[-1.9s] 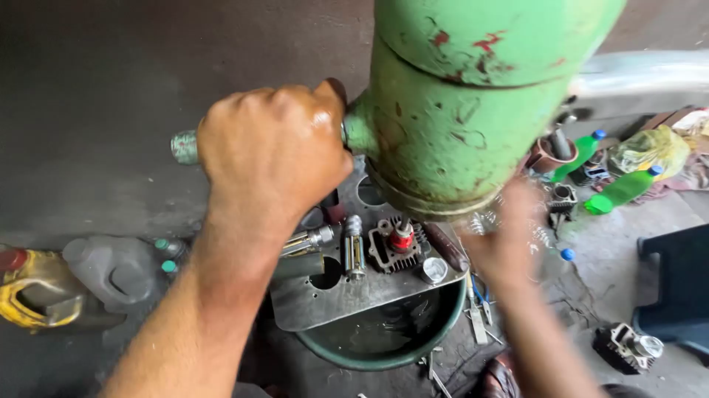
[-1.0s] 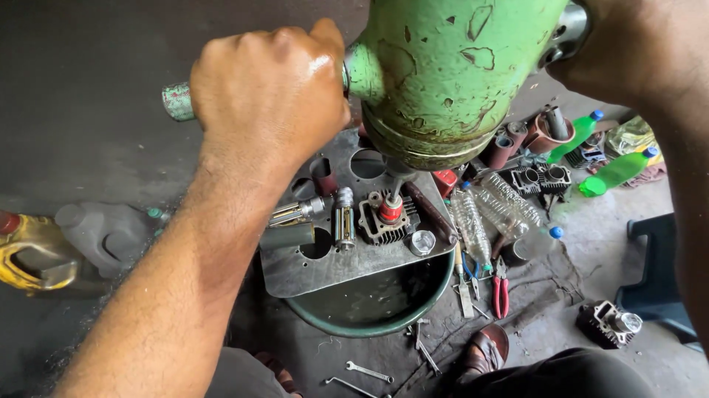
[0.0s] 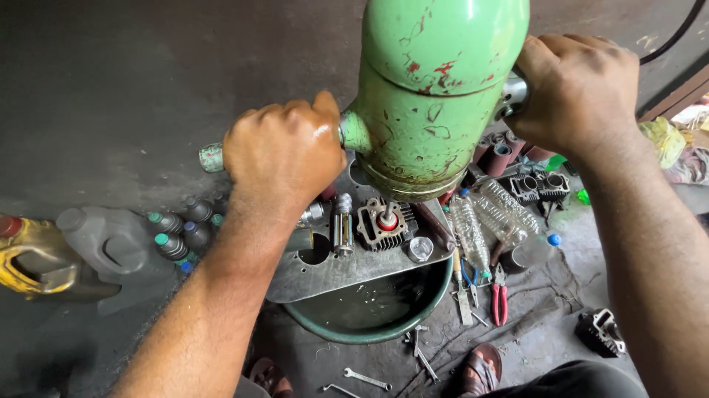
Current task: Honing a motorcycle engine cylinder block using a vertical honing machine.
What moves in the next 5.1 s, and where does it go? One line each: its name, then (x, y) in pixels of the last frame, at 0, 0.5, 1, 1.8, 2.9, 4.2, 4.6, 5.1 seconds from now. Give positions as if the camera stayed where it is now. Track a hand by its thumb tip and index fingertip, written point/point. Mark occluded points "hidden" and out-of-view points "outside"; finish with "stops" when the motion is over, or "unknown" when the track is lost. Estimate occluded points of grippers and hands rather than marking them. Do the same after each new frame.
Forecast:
green two-handled honing machine: (430, 105) (435, 120) (453, 74) (449, 71) (449, 82) (437, 118) (456, 106) (477, 72)
left hand: (309, 125)/(312, 133) (319, 134)/(323, 142) (325, 102)/(319, 90) (304, 107)/(313, 112) (334, 120)/(311, 100) (328, 137)/(329, 146) (332, 133)/(329, 129) (335, 90)/(323, 87)
right hand: (527, 96)/(520, 61) (528, 105)/(522, 84) (549, 55)/(558, 27) (534, 70)/(544, 32) (540, 72)/(540, 42) (534, 90)/(527, 78) (552, 97)/(546, 72) (541, 101)/(569, 45)

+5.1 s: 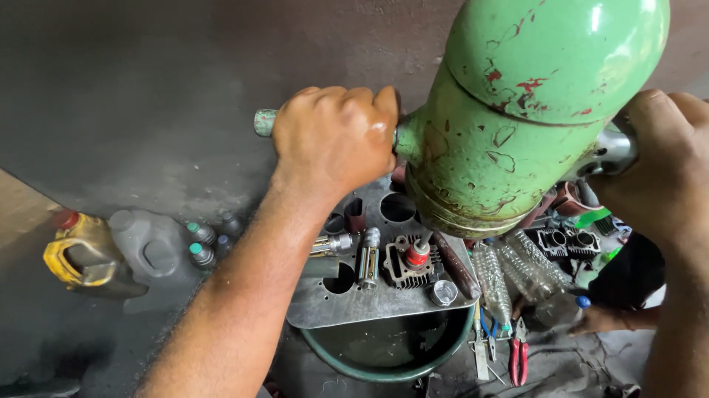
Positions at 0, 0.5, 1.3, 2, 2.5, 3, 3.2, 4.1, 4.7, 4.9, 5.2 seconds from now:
green two-handled honing machine: (515, 127) (486, 162) (503, 122) (483, 145) (481, 161) (510, 95) (507, 112) (491, 153) (502, 121) (489, 151) (478, 166)
left hand: (379, 129)/(369, 125) (360, 157)/(362, 164) (388, 161)/(368, 137) (357, 146)/(358, 155) (379, 177)/(376, 176) (363, 122)/(365, 106) (365, 120)/(366, 117) (370, 162)/(368, 158) (358, 122)/(354, 126) (360, 125)/(352, 144) (359, 159)/(359, 173)
right hand: (574, 158)/(606, 112) (563, 155)/(582, 143) (588, 133)/(598, 105) (569, 138)/(575, 117) (553, 160)/(560, 139) (590, 128)/(611, 84) (577, 131)/(597, 91) (566, 160)/(572, 132) (565, 143)/(586, 102) (555, 165)/(579, 124) (557, 144)/(569, 141)

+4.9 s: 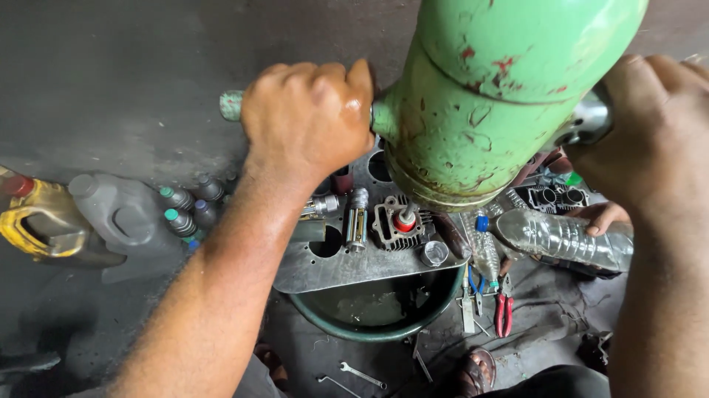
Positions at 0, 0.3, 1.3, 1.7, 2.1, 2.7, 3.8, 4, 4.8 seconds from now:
green two-handled honing machine: (494, 105) (480, 124) (488, 86) (482, 123) (503, 64) (487, 102) (512, 92) (496, 130) (528, 62)
left hand: (351, 78)/(342, 100) (350, 118)/(351, 133) (341, 72)/(344, 81) (360, 136)/(359, 142) (364, 103)/(350, 77) (346, 118)/(344, 92) (364, 74)/(352, 77) (356, 118)/(357, 125) (353, 75)/(354, 63)
right hand: (563, 121)/(594, 73) (565, 98)/(578, 95) (580, 126)/(611, 77) (566, 99)/(576, 88) (587, 96)/(593, 36) (578, 118)/(611, 101) (563, 122)/(602, 71) (561, 128)/(597, 112) (583, 109)/(615, 45)

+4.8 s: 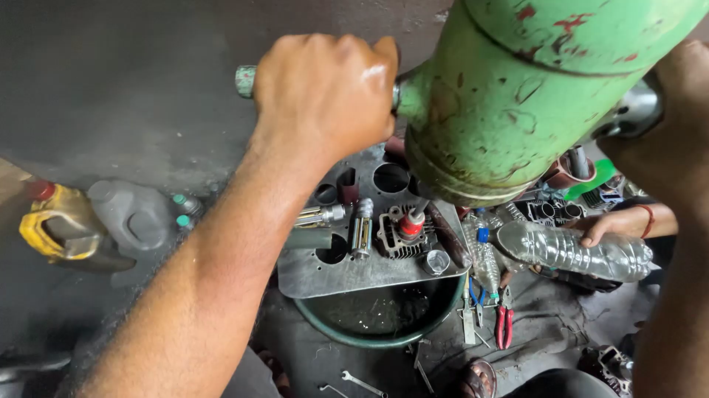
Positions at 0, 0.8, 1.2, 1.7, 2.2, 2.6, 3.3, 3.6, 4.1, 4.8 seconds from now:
green two-handled honing machine: (527, 80) (498, 130) (529, 74) (497, 144) (517, 95) (529, 80) (538, 72) (537, 72) (538, 92) (537, 103)
left hand: (364, 87)/(365, 76) (383, 155)/(379, 151) (367, 91)/(372, 76) (368, 134)/(367, 132) (386, 127)/(379, 116) (390, 123)/(387, 111) (409, 115)/(409, 110) (413, 112)/(410, 116) (412, 114)/(407, 117) (425, 122)/(418, 122)
right hand: (578, 125)/(607, 67) (547, 125)/(571, 108) (582, 123)/(603, 68) (573, 142)/(591, 132) (574, 108)/(610, 93) (550, 225)/(549, 205) (389, 226)/(380, 211) (400, 232)/(386, 212) (418, 242)/(400, 226) (382, 204)/(374, 208)

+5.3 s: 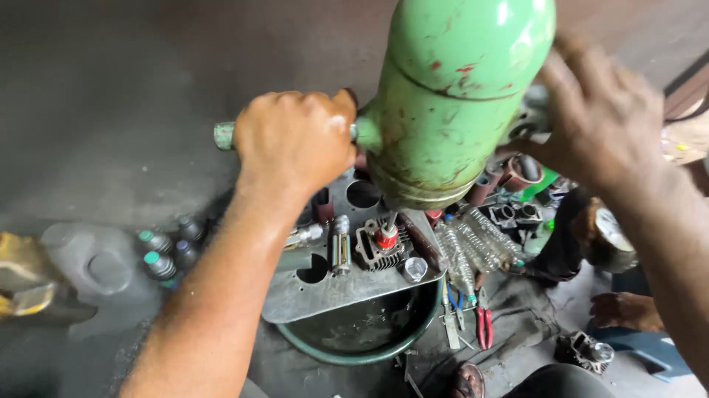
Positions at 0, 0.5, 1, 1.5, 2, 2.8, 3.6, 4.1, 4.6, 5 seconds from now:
green two-handled honing machine: (449, 105) (443, 90) (448, 107) (448, 121) (441, 128) (464, 65) (455, 81) (445, 108) (448, 125) (454, 104)
left hand: (342, 137)/(331, 128) (327, 116)/(327, 116) (337, 121)/(334, 127) (331, 134)/(335, 147) (341, 147)/(342, 152) (361, 117)/(346, 99) (334, 103)/(336, 113) (331, 124)/(331, 134) (346, 146)/(347, 153) (345, 132)/(342, 131)
right hand: (507, 148)/(530, 46) (530, 81)/(536, 74) (535, 107)/(533, 88) (516, 112)/(529, 106) (506, 115)/(510, 97) unknown

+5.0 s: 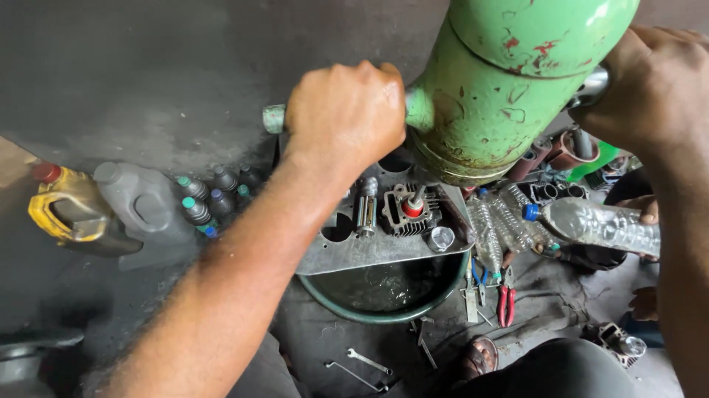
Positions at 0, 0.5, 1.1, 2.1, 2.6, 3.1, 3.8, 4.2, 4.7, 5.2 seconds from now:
green two-handled honing machine: (507, 80) (535, 47) (522, 61) (483, 132) (515, 76) (531, 46) (483, 122) (481, 109) (523, 58) (502, 88)
left hand: (376, 101)/(372, 100) (385, 83)/(383, 80) (354, 76)/(354, 77) (387, 131)/(377, 145) (395, 128)/(362, 91) (385, 107)/(354, 76) (356, 121)/(358, 126) (373, 137)/(368, 137) (362, 99)/(354, 88) (342, 86)/(345, 87)
right hand: (566, 88)/(593, 60) (579, 72)/(592, 25) (605, 72)/(641, 50) (561, 109)/(577, 103) (598, 75)/(616, 46) (585, 75)/(620, 29) (580, 121)/(592, 112) (555, 101)/(583, 83) (597, 83)/(626, 31) (583, 118)/(619, 83)

